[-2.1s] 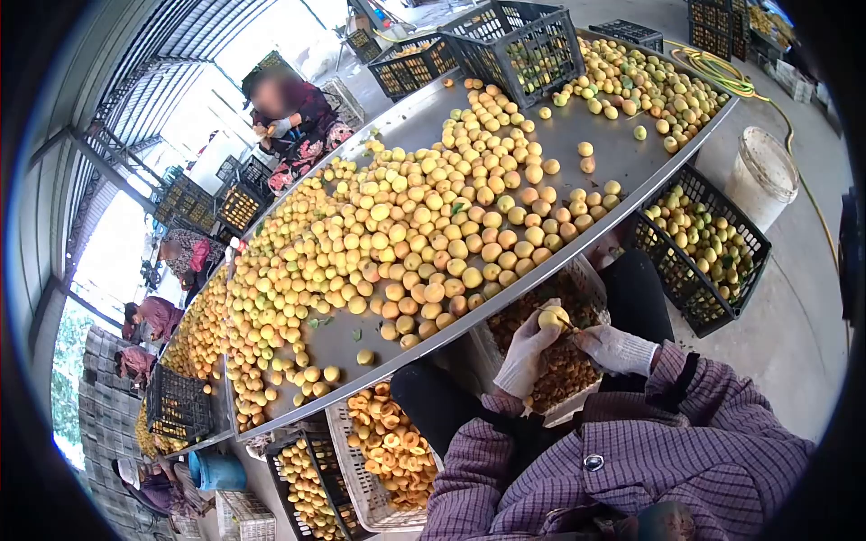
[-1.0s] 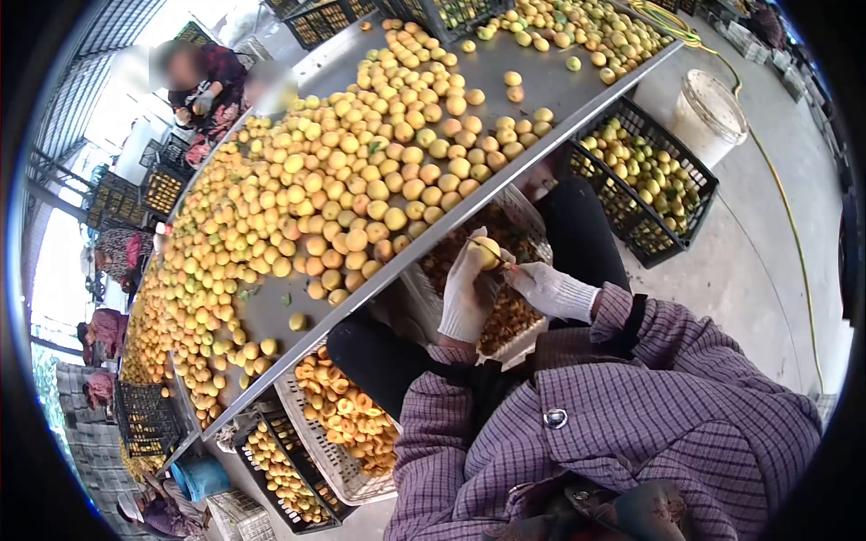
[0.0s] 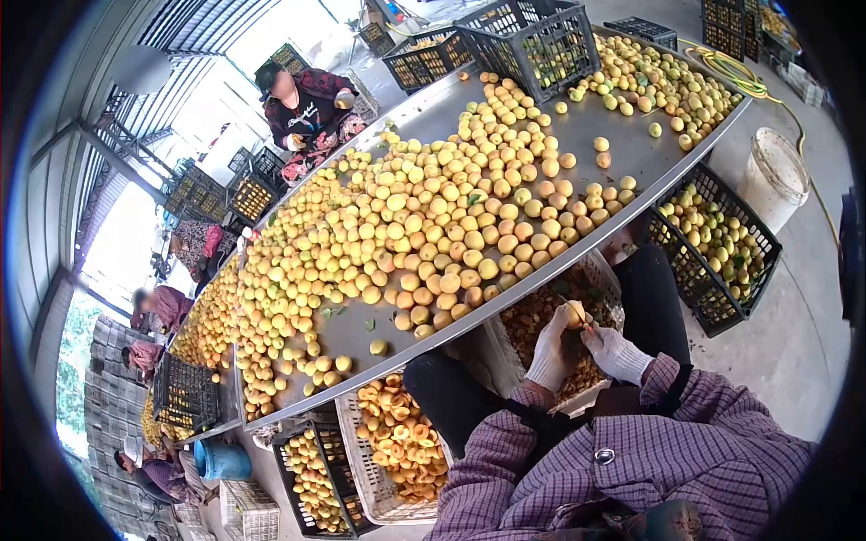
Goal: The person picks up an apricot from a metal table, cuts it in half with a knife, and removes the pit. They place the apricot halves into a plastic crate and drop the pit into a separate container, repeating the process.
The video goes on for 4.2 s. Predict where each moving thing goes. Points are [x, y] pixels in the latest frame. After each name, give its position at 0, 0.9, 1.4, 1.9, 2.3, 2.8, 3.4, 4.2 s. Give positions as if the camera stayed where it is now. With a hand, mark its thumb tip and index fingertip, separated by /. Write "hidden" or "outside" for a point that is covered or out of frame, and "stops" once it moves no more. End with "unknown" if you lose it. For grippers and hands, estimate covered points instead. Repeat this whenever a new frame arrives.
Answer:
red-handled curved knife: [589, 327] [587, 327] [583, 332] [578, 320] [577, 349] [581, 356] [568, 335] [609, 301]
yellow apricot: [574, 315] [577, 314] [569, 314] [588, 331] [592, 344] [592, 347] [571, 337] [579, 335]
left hand: [564, 312]/[580, 304] [562, 305]/[583, 308] [551, 304]/[586, 309] [599, 332]/[597, 311] [571, 313]/[599, 320] [573, 315]/[605, 326] [557, 318]/[578, 317] [553, 311]/[583, 311]
right hand: [585, 333]/[591, 344] [583, 335]/[588, 345] [581, 342]/[592, 347] [590, 353]/[590, 311] [593, 369]/[595, 325] [594, 368]/[596, 335] [568, 350]/[578, 326] [602, 313]/[591, 306]

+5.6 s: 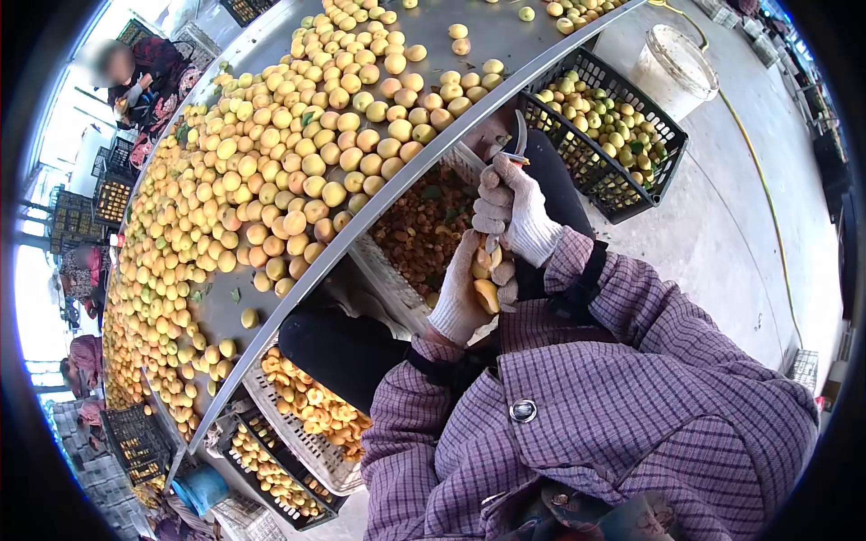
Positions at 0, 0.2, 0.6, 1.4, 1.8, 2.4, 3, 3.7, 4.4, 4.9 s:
red-handled curved knife: [514, 160] [509, 162] [472, 234] [485, 200] [472, 223] [479, 212] [476, 227] [463, 230] [473, 224] [481, 228]
yellow apricot: [487, 276] [492, 276] [470, 271] [451, 257] [458, 254] [397, 278] hidden hidden hidden hidden
yellow apricot: hidden hidden hidden hidden hidden hidden [225, 233] [338, 221] [448, 232] [452, 234]
left hand: [465, 230]/[500, 241] [470, 230]/[505, 245] [429, 226]/[470, 224] [422, 232]/[442, 216] [441, 232]/[439, 213] [358, 264]/[379, 238] [241, 236]/[230, 232] [321, 241]/[332, 196] [443, 249]/[443, 206] [452, 236]/[448, 211]
right hand: [500, 154]/[498, 182] [485, 165]/[487, 193] [467, 256]/[461, 222] [465, 212]/[468, 217] [465, 248]/[463, 245] [470, 225]/[476, 231] [478, 235]/[479, 247] [463, 241]/[465, 253] [479, 235]/[475, 256] [470, 238]/[467, 242]

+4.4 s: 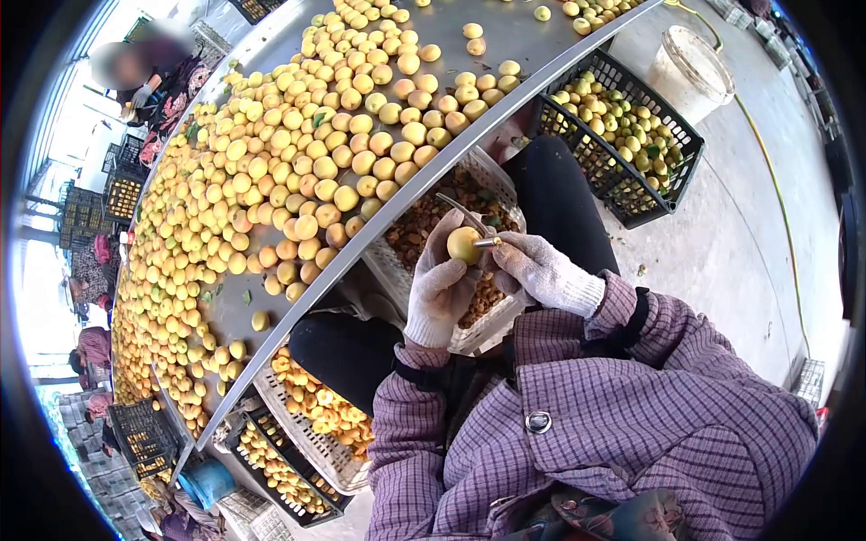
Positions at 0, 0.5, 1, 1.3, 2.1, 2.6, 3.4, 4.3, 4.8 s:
red-handled curved knife: [490, 237] [497, 238] [473, 226] [476, 253] [480, 251] [479, 248] [485, 245] [496, 254] [493, 263]
yellow apricot: [464, 245] [467, 246] [451, 243] [442, 241] [451, 239] [457, 238] [461, 236] [463, 238] [461, 245]
left hand: [458, 263]/[458, 218] [468, 248]/[464, 221] [441, 243]/[451, 226] [426, 242]/[444, 218] [448, 242]/[452, 216] [445, 237]/[462, 228] [440, 231]/[473, 226] [454, 237]/[469, 226] [443, 239]/[484, 238]
right hand: [496, 249]/[490, 270] [485, 249]/[483, 252] [473, 237]/[489, 228] [476, 268]/[481, 271] [475, 266]/[482, 271] [480, 265]/[488, 264] [484, 260]/[497, 261] [492, 275]/[501, 279] [493, 281]/[511, 280]

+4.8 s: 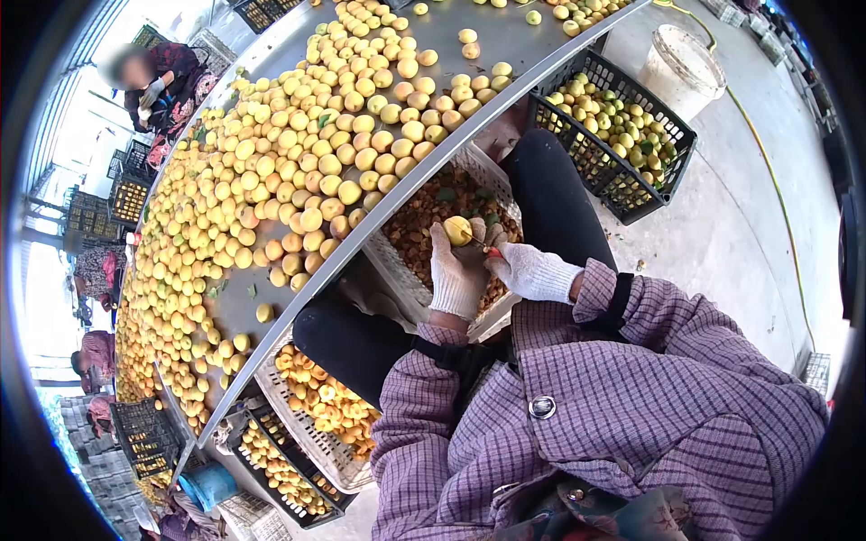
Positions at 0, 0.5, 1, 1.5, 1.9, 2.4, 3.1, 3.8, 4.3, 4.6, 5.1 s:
red-handled curved knife: [489, 249] [495, 215] [485, 252] [459, 236] [491, 216] [496, 200] [497, 203] [489, 223] [504, 187] [476, 233] [497, 183]
yellow apricot: [457, 230] [475, 229] [486, 259] [456, 246] [468, 241] [483, 259] [490, 275] stops
left hand: [440, 225]/[479, 223] [451, 218]/[493, 209] [467, 224]/[494, 235] [428, 238]/[449, 231] [423, 228]/[467, 214] [449, 226]/[479, 218] [457, 234]/[487, 225] [455, 231]/[484, 223] [490, 239]/[483, 232] [513, 265]/[500, 239] [455, 232]/[479, 227]
right hand: [488, 265]/[507, 266] [492, 251]/[496, 205] [493, 270]/[479, 236] [450, 252]/[457, 233] [484, 228]/[476, 237] [472, 227]/[464, 221] [468, 216]/[473, 230] [463, 238]/[467, 247] [482, 193]/[487, 210] [455, 254]/[456, 249] [469, 194]/[477, 206]

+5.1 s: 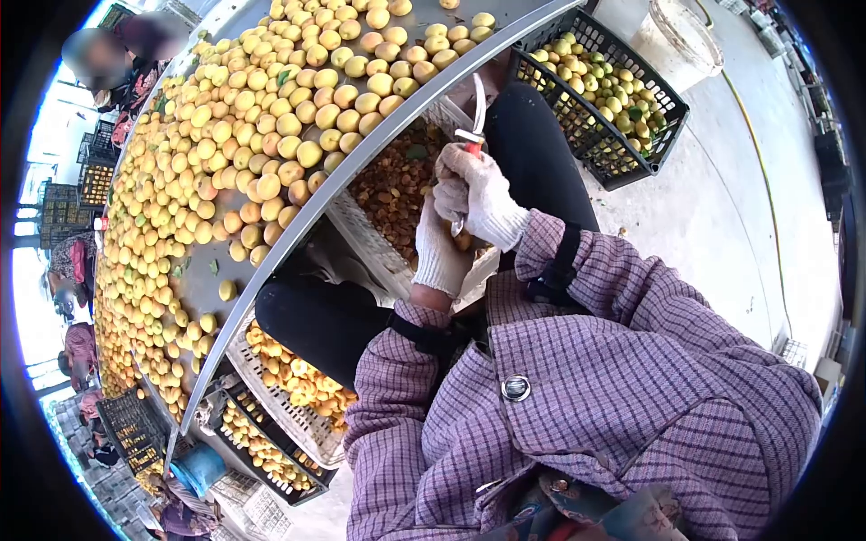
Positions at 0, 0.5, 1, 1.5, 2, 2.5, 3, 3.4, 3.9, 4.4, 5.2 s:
red-handled curved knife: [474, 142] [435, 217] [433, 215] [458, 188] [444, 195] [441, 187] [456, 196] [458, 202] [447, 206] [466, 207] [450, 211]
yellow apricot: [464, 237] [431, 206] [416, 205] [255, 331] hidden hidden hidden hidden hidden hidden hidden
orange apricot: hidden hidden hidden hidden [226, 216] [277, 190] [413, 204] [434, 213] [428, 211] [416, 201] [410, 196]
left hand: [425, 195]/[451, 189] [410, 197]/[432, 194] [404, 201]/[407, 191] [241, 323]/[226, 312] [232, 222]/[221, 210] [281, 208]/[265, 164] [423, 220]/[409, 176] [441, 229]/[435, 194] [441, 225]/[433, 194] [416, 208]/[415, 176] [398, 197]/[419, 174]
right hand: [440, 154]/[450, 168] [442, 241]/[446, 209] [440, 237]/[441, 203] [454, 210]/[462, 179] [450, 208]/[452, 194] [447, 195]/[441, 203] [455, 208]/[456, 222] [455, 218]/[457, 225] [445, 224]/[454, 219] [464, 225]/[469, 225] [453, 228]/[462, 234]

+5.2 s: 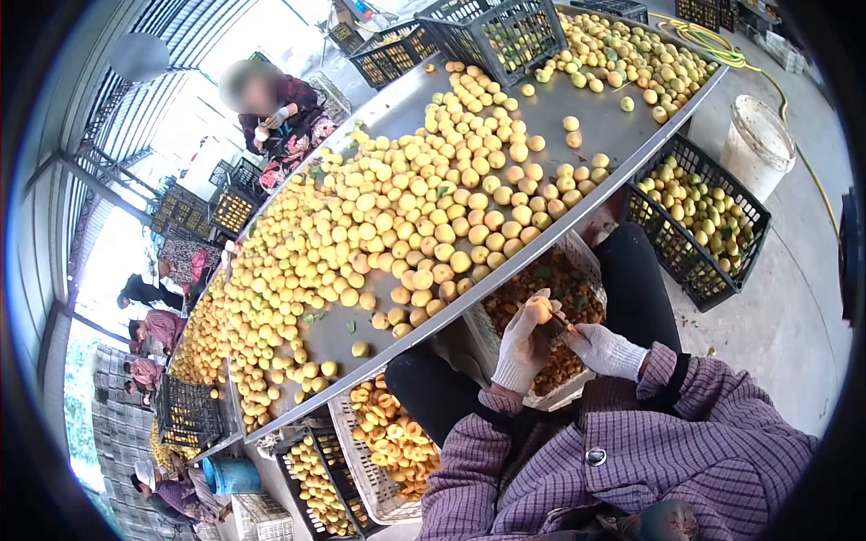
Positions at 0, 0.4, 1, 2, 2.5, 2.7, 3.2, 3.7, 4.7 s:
red-handled curved knife: [566, 325] [567, 322] [569, 329] [566, 311] [599, 279] [607, 275] [578, 296] [562, 319] [568, 305]
orange apricot: [539, 310] [549, 316] [539, 308] [571, 321] [567, 309] [566, 304] [561, 330] [560, 331] hidden
left hand: [530, 309]/[547, 294] [545, 311]/[554, 298] [531, 304]/[550, 296] [560, 316]/[575, 311] [541, 309]/[568, 295] [528, 309]/[557, 292] [543, 310]/[569, 304] [549, 312]/[561, 305] [434, 280]/[415, 265]
right hand: [566, 338]/[571, 344] [567, 333]/[571, 338] [567, 339]/[574, 344] [564, 343]/[568, 302] [588, 291]/[578, 285] [601, 285]/[581, 279] [567, 319]/[573, 300] [557, 340]/[563, 323] [568, 324]/[565, 318]

